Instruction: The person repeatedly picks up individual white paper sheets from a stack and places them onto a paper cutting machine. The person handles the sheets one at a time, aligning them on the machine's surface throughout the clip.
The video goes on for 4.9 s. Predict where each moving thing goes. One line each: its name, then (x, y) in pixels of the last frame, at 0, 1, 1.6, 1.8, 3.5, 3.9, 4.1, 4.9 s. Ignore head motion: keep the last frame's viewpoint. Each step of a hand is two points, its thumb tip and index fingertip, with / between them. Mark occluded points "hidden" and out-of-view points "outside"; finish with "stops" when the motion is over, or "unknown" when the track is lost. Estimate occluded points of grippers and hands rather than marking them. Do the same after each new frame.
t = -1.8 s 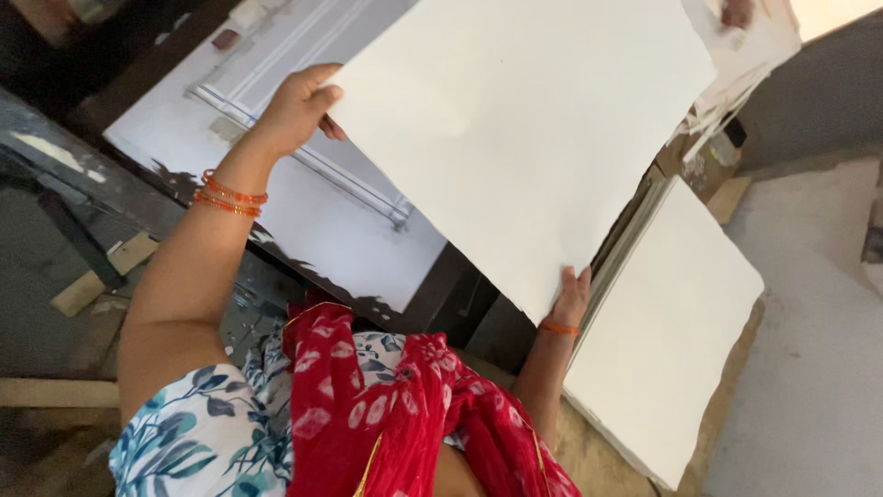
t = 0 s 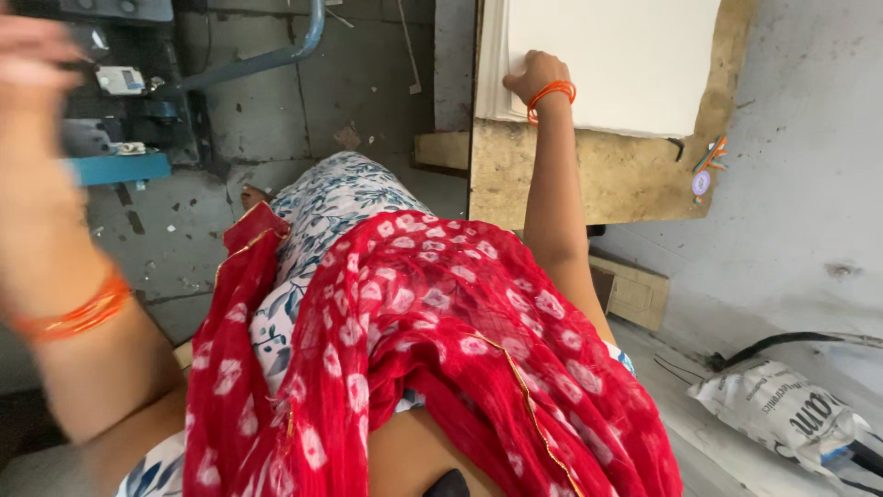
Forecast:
white paper sheet: (610, 41) outside outside outside hidden hidden hidden hidden
white paper sheet: hidden hidden (631, 21) (631, 21) (631, 21) outside outside outside
stack of white paper: (600, 52) (600, 52) (600, 52) (600, 52) (600, 52) outside outside outside
left hand: (108, 72)/(54, 16) (421, 95)/(436, 87) outside outside (95, 89)/(41, 31) (407, 128)/(413, 106) (423, 115)/(427, 102) (405, 94)/(391, 81)
right hand: (506, 78)/(529, 69) (584, 108)/(617, 96) (500, 47)/outside outside (528, 86)/(559, 72) (630, 45)/(628, 47) (652, 82)/(651, 102) (601, 77)/(633, 105)

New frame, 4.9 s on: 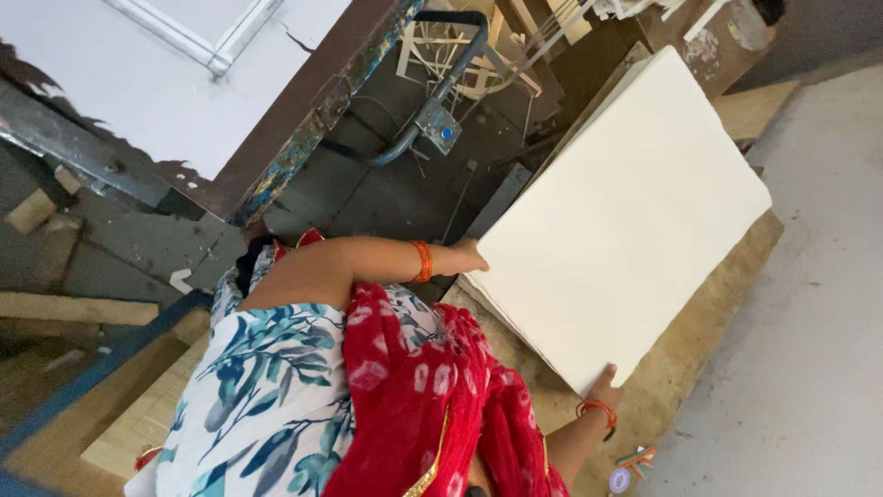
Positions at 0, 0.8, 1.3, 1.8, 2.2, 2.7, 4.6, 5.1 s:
white paper sheet: (624, 221) (625, 259) (605, 250) (611, 238) (604, 232) (653, 174) hidden hidden
white paper sheet: hidden hidden hidden hidden hidden (671, 324) (631, 321) (598, 304)
stack of white paper: (618, 225) (610, 255) stops
left hand: (486, 269)/(480, 256) (492, 290)/(501, 275) (510, 275)/(513, 267) (511, 265)/(517, 260) (440, 233)/(447, 224) (537, 123)/(565, 100) unknown
right hand: (618, 347)/(622, 379) (503, 241)/(530, 258) (515, 245)/(529, 266) (528, 231)/(533, 241) (592, 354)/(589, 356) (599, 316)/(615, 299) (554, 278)/(582, 293) (517, 254)/(550, 257)

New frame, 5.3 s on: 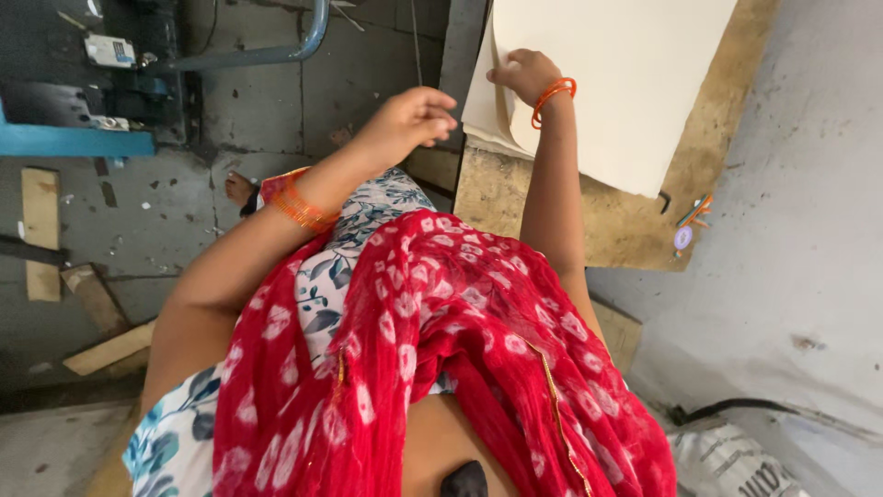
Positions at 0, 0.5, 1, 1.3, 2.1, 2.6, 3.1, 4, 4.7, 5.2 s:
white paper sheet: (614, 76) (615, 35) (571, 13) outside outside outside stops
white paper sheet: hidden hidden hidden outside outside outside (669, 93) (613, 72) (611, 25) outside
left hand: (443, 124)/(452, 106) (482, 77)/(488, 75) (383, 112)/(394, 95) outside outside unknown
right hand: (487, 73)/(508, 62) (489, 36)/(502, 31) (582, 195)/(583, 190) (568, 135)/(583, 104) outside (580, 16)/(619, 25) (544, 83)/(566, 96) (467, 73)/(507, 70) (612, 127)/(653, 115) (575, 123)/(591, 87)

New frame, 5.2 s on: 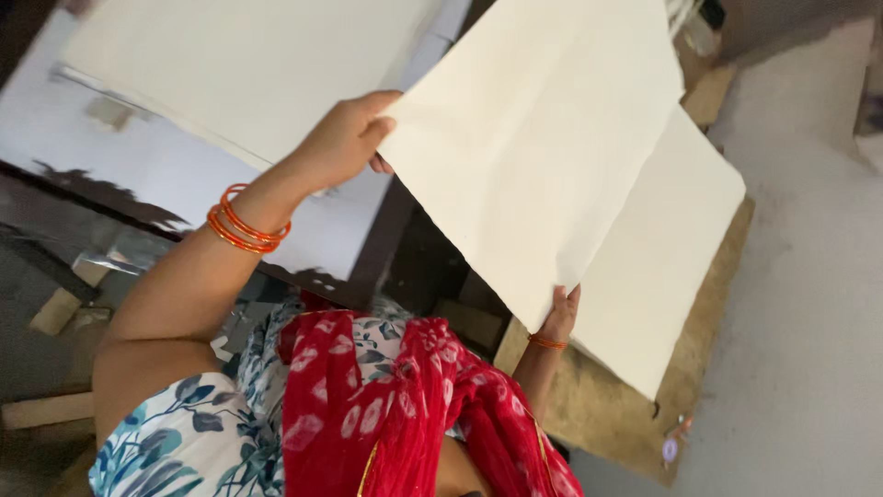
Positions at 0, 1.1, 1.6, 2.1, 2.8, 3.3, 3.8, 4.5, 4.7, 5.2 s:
white paper sheet: (538, 138) hidden hidden hidden (188, 51) (188, 51) (188, 51) hidden hidden hidden
white paper sheet: (662, 248) (662, 248) (635, 279) (615, 267) (571, 203) (487, 47) outside (214, 73) hidden hidden
white paper sheet: hidden hidden hidden hidden hidden (657, 240) (657, 240) (657, 240) (657, 240) (613, 261)
right hand: (560, 281)/(572, 262) (577, 232)/(601, 247) (557, 255)/(571, 257) (520, 235)/(537, 243) (570, 339)/(569, 328) (559, 210)/(565, 188) (427, 107)/(424, 85) (571, 211)/(575, 210) (554, 247)/(589, 264) (518, 246)/(543, 262)

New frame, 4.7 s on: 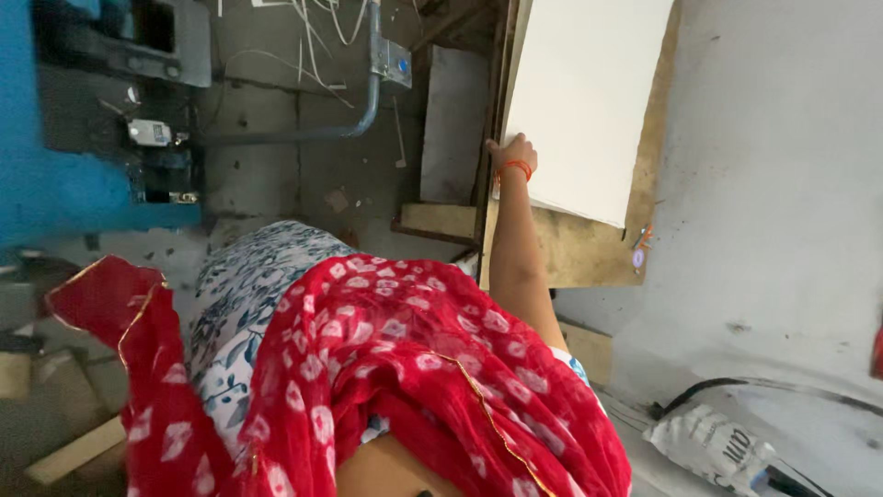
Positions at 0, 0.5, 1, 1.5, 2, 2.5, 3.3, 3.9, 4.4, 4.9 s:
white paper sheet: (586, 97) (542, 123) (515, 111) (492, 109) (496, 110) (483, 97) (490, 64) (468, 56) (436, 46) outside
right hand: (475, 125)/(519, 128) (439, 134)/(472, 141) (420, 124)/(436, 128) (387, 166)/(400, 123) (409, 169)/(404, 139) (390, 187)/(401, 149) (405, 178)/(412, 149) (529, 192)/(524, 192) (499, 193)/(505, 161) outside

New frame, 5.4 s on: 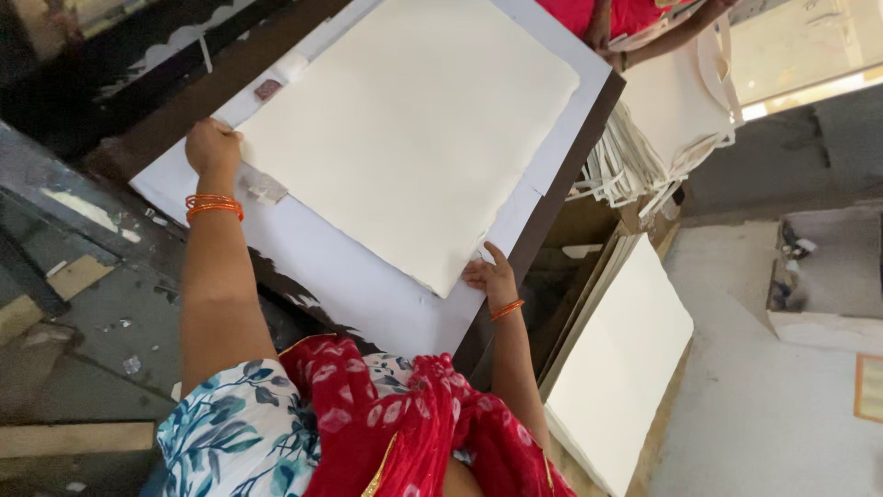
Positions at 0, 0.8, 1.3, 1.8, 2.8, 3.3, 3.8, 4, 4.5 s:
white paper sheet: (411, 138) (390, 208) (390, 208) (390, 208) (390, 208) hidden hidden hidden hidden
white paper sheet: (621, 362) (621, 362) (631, 419) (619, 406) (599, 353) (613, 288) (444, 103) (425, 108) (344, 135)
right hand: (476, 254)/(485, 236) (561, 400)/(581, 417) (548, 378)/(553, 382) (525, 362)/(543, 366) (593, 459)/(618, 467) (583, 404)/(595, 389) (488, 227)/(499, 208) (486, 260)/(490, 241) (587, 368)/(613, 390)

